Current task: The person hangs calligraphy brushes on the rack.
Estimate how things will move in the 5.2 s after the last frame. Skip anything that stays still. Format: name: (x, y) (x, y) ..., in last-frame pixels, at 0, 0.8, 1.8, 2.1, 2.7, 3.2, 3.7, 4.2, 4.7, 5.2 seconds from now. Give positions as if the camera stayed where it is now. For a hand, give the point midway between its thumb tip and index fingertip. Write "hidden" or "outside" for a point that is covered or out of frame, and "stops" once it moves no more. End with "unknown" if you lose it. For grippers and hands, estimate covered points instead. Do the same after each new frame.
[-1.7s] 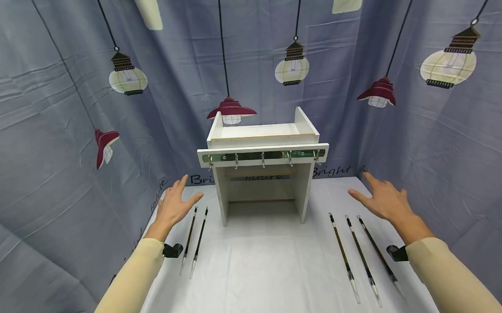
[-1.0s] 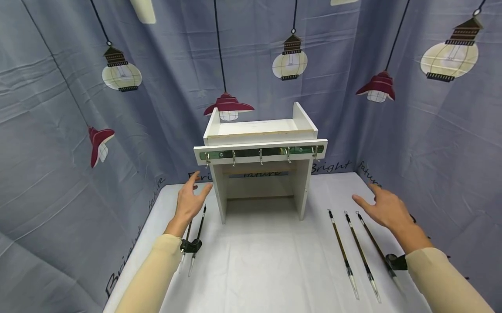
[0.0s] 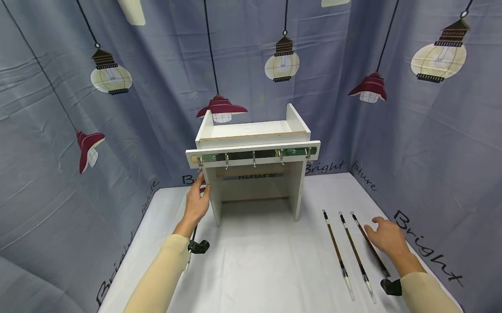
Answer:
reddish-brown calligraphy brush: (373, 251) (372, 249) (371, 239) (369, 231) (357, 219) (347, 215) (336, 210) (325, 209) (320, 210) (318, 210)
right hand: (379, 224) (376, 240) (376, 229) (373, 221) (363, 205) (353, 199) (343, 197) (331, 199) (326, 202) (324, 203)

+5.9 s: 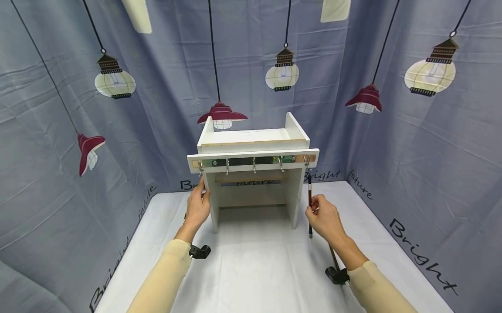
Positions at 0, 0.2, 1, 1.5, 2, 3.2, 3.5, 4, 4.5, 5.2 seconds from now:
reddish-brown calligraphy brush: (310, 210) (308, 206) (302, 202) stops
brown calligraphy brush: (353, 261) (353, 261) (353, 261) (353, 261) (353, 261) (353, 261) (353, 261) (353, 260) (354, 259) (351, 247)
right hand: (316, 206) (315, 204) (313, 198) (336, 200) (350, 213) (358, 243) (358, 246) (355, 248) (357, 248) (356, 234)

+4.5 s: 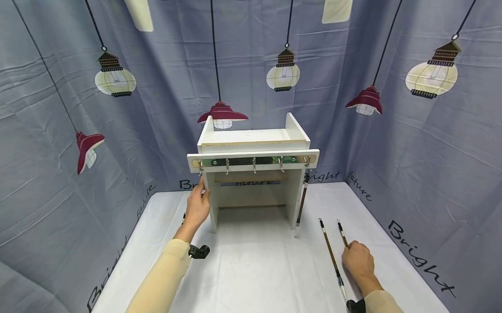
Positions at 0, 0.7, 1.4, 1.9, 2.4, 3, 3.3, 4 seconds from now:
brown calligraphy brush: (353, 260) (350, 249) (345, 234) (339, 228) (332, 223) (322, 220) (313, 219) (295, 219)
right hand: (356, 249) (355, 235) (350, 220) (345, 212) (338, 210) (328, 206) (319, 206) (301, 210)

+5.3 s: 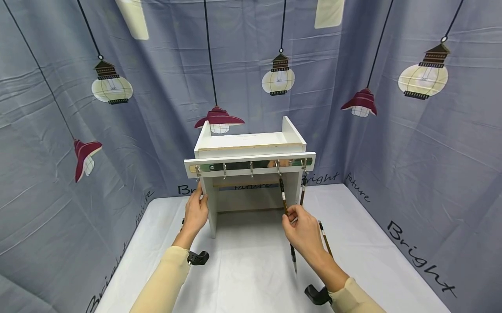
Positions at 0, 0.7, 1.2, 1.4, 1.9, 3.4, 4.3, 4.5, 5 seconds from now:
brown calligraphy brush: (288, 224) (285, 222) (280, 215) (279, 212) (277, 211) stops
right hand: (292, 215) (290, 216) (286, 211) (285, 210) (283, 209) (298, 213) (333, 229) (334, 234) (338, 246)

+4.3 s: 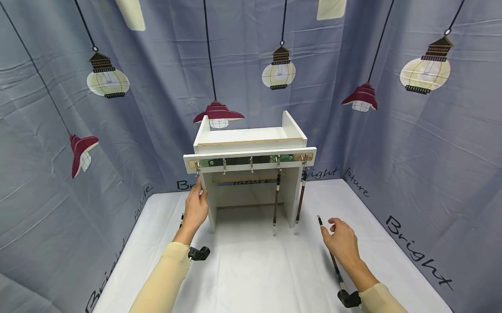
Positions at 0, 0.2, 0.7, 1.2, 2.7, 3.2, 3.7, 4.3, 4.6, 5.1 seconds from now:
brown calligraphy brush: (333, 258) (333, 258) (333, 258) (332, 256) (320, 235) (316, 225) (305, 219) (282, 214) (273, 214) (260, 217)
right hand: (333, 225) (334, 229) (337, 241) (334, 245) (326, 220) (323, 214) (313, 210) (288, 209) (279, 210) (266, 212)

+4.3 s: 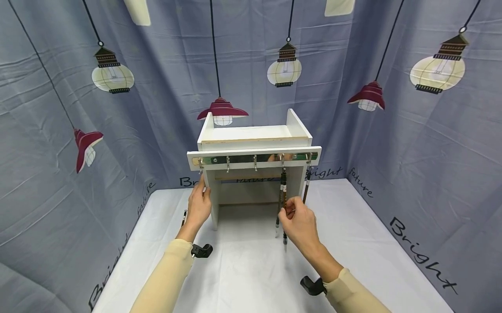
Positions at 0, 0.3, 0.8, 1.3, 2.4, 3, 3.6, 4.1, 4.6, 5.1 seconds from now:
brown calligraphy brush: (285, 214) (276, 214) (263, 216) (261, 217) (255, 207) stops
right hand: (291, 209) (282, 210) (269, 212) (266, 212) (261, 205) (260, 202) (288, 204) (326, 189) (317, 181) (307, 182)

